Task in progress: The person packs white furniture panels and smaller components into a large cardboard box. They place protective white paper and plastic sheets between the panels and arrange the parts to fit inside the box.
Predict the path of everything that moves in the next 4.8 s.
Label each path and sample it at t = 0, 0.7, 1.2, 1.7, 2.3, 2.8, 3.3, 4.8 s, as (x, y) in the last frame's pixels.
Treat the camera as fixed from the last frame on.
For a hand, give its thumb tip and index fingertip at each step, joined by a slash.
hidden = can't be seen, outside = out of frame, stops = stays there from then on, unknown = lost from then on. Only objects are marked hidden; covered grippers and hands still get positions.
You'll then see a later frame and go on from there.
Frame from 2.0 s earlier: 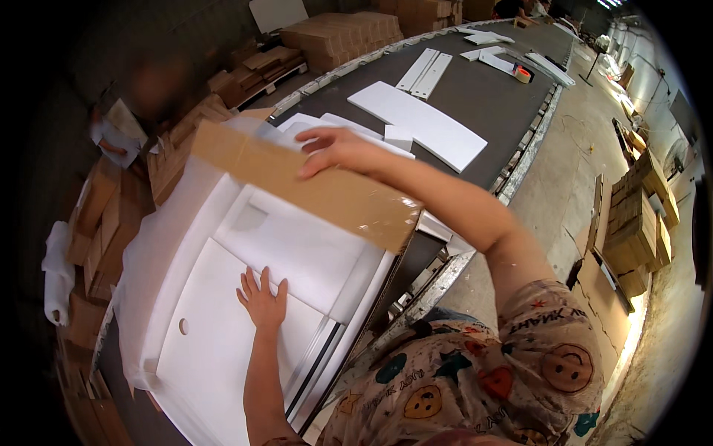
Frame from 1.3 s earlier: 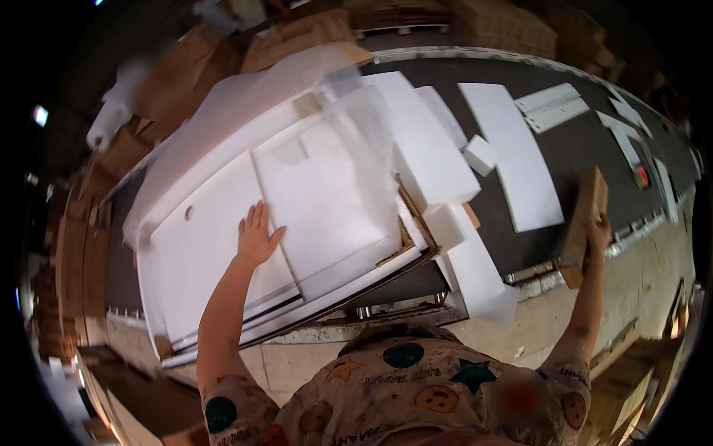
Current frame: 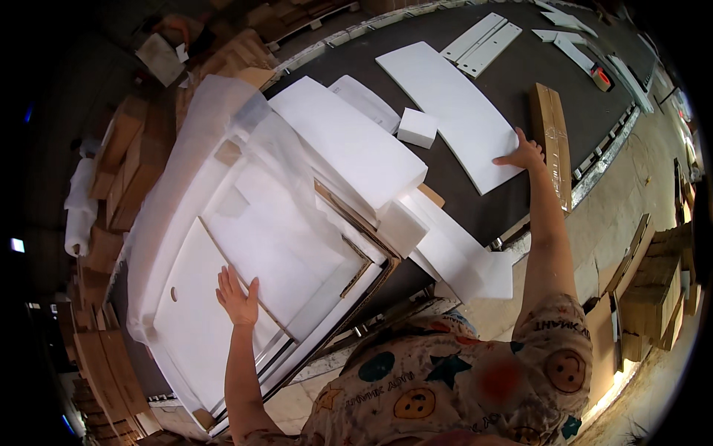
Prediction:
long brown cardboard box: (554, 143) (554, 143) (554, 143) (554, 143) (554, 143) (554, 143) (554, 143) (281, 194)
wide white foam sheet: (457, 108) (391, 125) (275, 233) (485, 87) (492, 123) (492, 123) (490, 120) (417, 94)
long thick white foam block: (351, 139) (351, 139) (351, 139) (351, 139) (351, 139) (346, 138) (383, 119) (383, 119)
right hand: (498, 165)/(520, 129) (472, 133)/(465, 139) (345, 233)/(351, 214) (526, 134)/(527, 129) (371, 182)/(383, 130) (362, 167)/(373, 120) (494, 133)/(525, 116) (277, 210)/(281, 168)

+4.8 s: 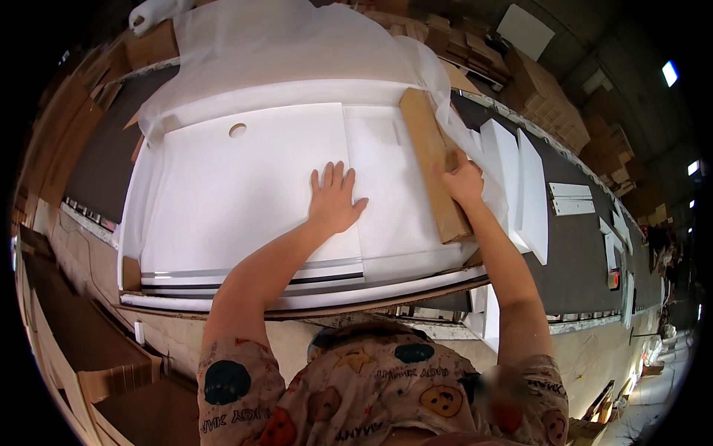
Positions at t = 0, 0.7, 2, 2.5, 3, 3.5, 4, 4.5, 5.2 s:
long brown cardboard box: (433, 164) (441, 172) (419, 188) (434, 197) (445, 186) (441, 182) (436, 179) stops
wide white foam sheet: (533, 195) (533, 195) (533, 234) (542, 242) (554, 242) stops
small white foam block: (533, 211) (533, 211) (533, 211) (533, 211) (533, 211) (528, 206) (459, 82) (411, 89) (413, 92)
left hand: (362, 200)/(348, 171) (346, 200)/(336, 171) (432, 173)/(406, 140) (437, 197)/(421, 161) (451, 200)/(434, 166) (450, 216)/(430, 183) (396, 202)/(391, 177) stops
right hand: (433, 172)/(455, 152) (525, 184)/(525, 173) (539, 299)/(540, 292) (555, 302)/(552, 297) (543, 215)/(552, 201) (522, 200)/(528, 193) (470, 102)/(468, 66) (425, 101)/(408, 74) (430, 102)/(416, 78)

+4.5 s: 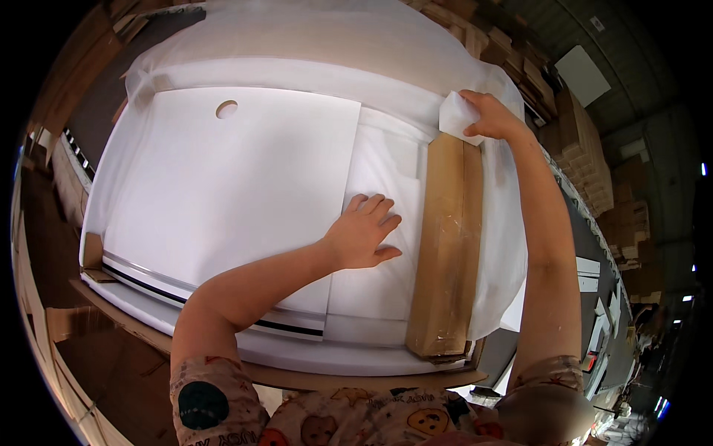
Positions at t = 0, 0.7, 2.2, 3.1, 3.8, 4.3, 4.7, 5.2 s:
small white foam block: (459, 117) (461, 121) (463, 126) (445, 125) (457, 128) (449, 124) (460, 130) (459, 123)
translucent white wrapping sheet: (317, 39) (317, 39) (317, 39) (317, 39) (317, 39) (317, 39) (375, 45) (365, 44)
left hand: (396, 252)/(396, 221) (397, 252)/(399, 220) (441, 130)/(439, 140) (438, 144)/(430, 132) (449, 154)/(426, 130) (429, 111)/(422, 114) (452, 124)/(436, 112) (450, 108)/(435, 91)
right hand: (471, 136)/(462, 94) (477, 138)/(470, 104) (479, 138)/(462, 108) (447, 103)/(451, 89) (485, 113)/(484, 101) (512, 288)/(512, 278) (443, 283)/(446, 271) (441, 283)/(445, 269)

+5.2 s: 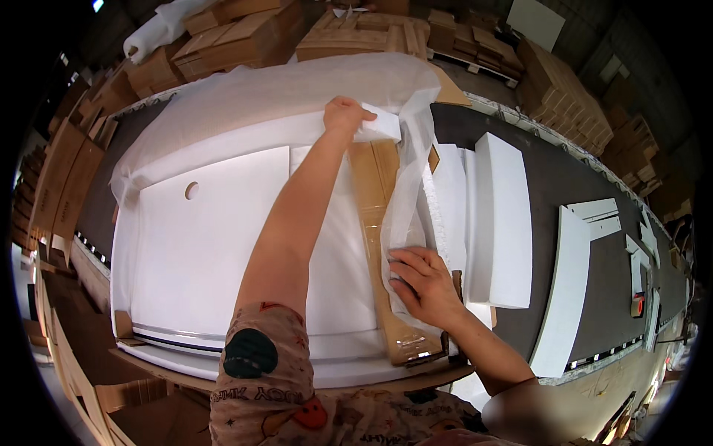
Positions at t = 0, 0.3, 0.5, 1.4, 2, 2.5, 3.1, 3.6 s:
long thick white foam block: (502, 219) (502, 219) (502, 219) (502, 219) (502, 219) (502, 219) (512, 222) (331, 246)
small white foam block: (379, 124) (359, 77) (361, 96) (388, 127) (380, 124) (401, 131) (388, 132) (388, 132)
translucent white wrapping sheet: (278, 93) (253, 103) (259, 100) (283, 91) (265, 91) stops
left hand: (372, 113)/(354, 104) (349, 72)/(335, 63) (350, 104)/(338, 73) (371, 116)/(368, 117) (375, 134)/(356, 119) (386, 143)/(381, 121) (285, 297)/(280, 273) (307, 281)/(300, 237)
right hand: (398, 283)/(396, 269) (397, 282)/(393, 267) (401, 282)/(396, 266) (404, 277)/(402, 263) (551, 306)/(547, 297) (503, 341)/(519, 331) (509, 245)/(535, 231) (336, 327)/(388, 264)

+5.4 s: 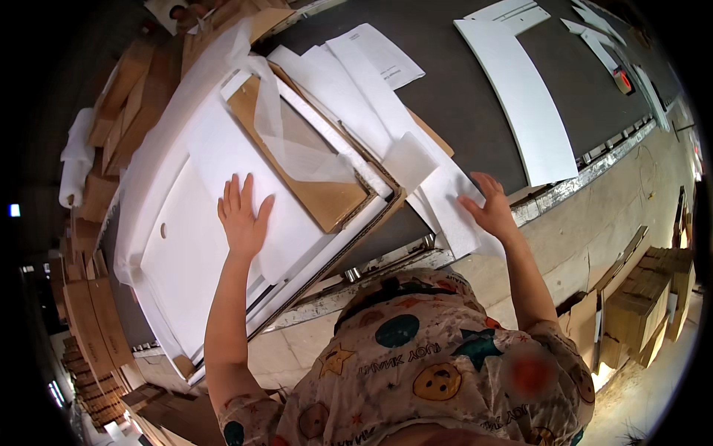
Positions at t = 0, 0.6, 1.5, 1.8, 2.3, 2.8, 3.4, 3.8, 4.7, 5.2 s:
long narrow white foam strip: (410, 132) (434, 97) stops
translucent white wrapping sheet: (162, 134) (162, 134) (162, 134) (162, 134) (162, 134) (170, 124) (158, 143) (138, 163) (171, 144) (171, 144)
left hand: (272, 198)/(251, 174) (274, 196)/(252, 174) (284, 186)/(263, 166) (226, 222)/(209, 204) (224, 224)/(208, 207) (224, 231)/(207, 214) (226, 223)/(208, 207) (225, 224)/(208, 209) (199, 210)/(196, 199) (501, 271)/(496, 264)
right hand: (462, 199)/(474, 174) (464, 193)/(465, 158) (339, 54)/(336, 38) (260, 172)/(253, 149) (236, 132)/(244, 121) (233, 40)/(249, 18) (245, 33)/(254, 13) (256, 35)/(262, 27) (553, 282)/(564, 273) (566, 283)/(572, 273)

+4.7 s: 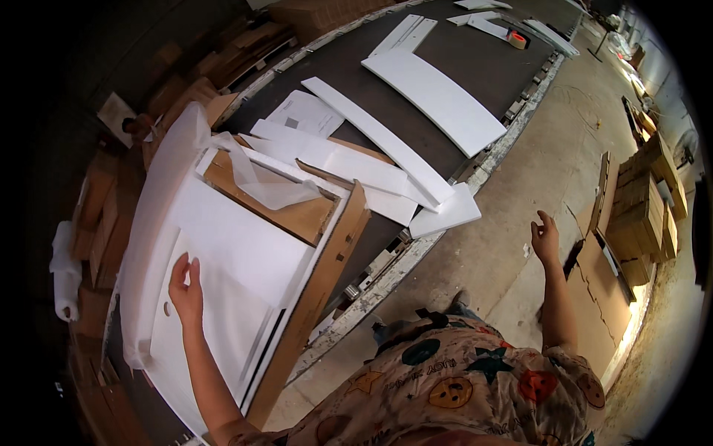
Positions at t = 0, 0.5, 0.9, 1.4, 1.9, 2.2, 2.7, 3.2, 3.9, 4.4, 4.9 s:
wide white foam sheet: (438, 98) (438, 98) (438, 98) (428, 103) (397, 148) (384, 159) stops
white rail with center hole: (416, 37) (416, 37) (416, 37) (416, 37) (416, 37) (416, 37) (420, 38) (446, 48) (462, 78) (473, 57) (473, 58)
white rail with end holes: (474, 17) (474, 17) (474, 17) (474, 17) (474, 17) (474, 17) (474, 17) (474, 17) (473, 23) (499, 49) (489, 69)
left hand: (198, 265)/(193, 259) (471, 223)/(464, 220) (464, 140)/(446, 132) (461, 97)/(436, 85) (435, 116)/(418, 106) (408, 76)/(389, 72) (420, 77)/(397, 69) (466, 93)/(449, 81) (493, 124)/(473, 116) (489, 90)/(465, 80) (501, 99)/(470, 83)
right hand: (533, 223)/(538, 211) (550, 224)/(550, 214) (549, 193)/(548, 185) (553, 138)/(550, 133) (491, 53)/(486, 51) (436, 42)/(430, 38) (433, 49)/(425, 40) (468, 36)/(466, 28) (457, 42)/(449, 36) (511, 78)/(498, 63) (535, 47)/(530, 40)

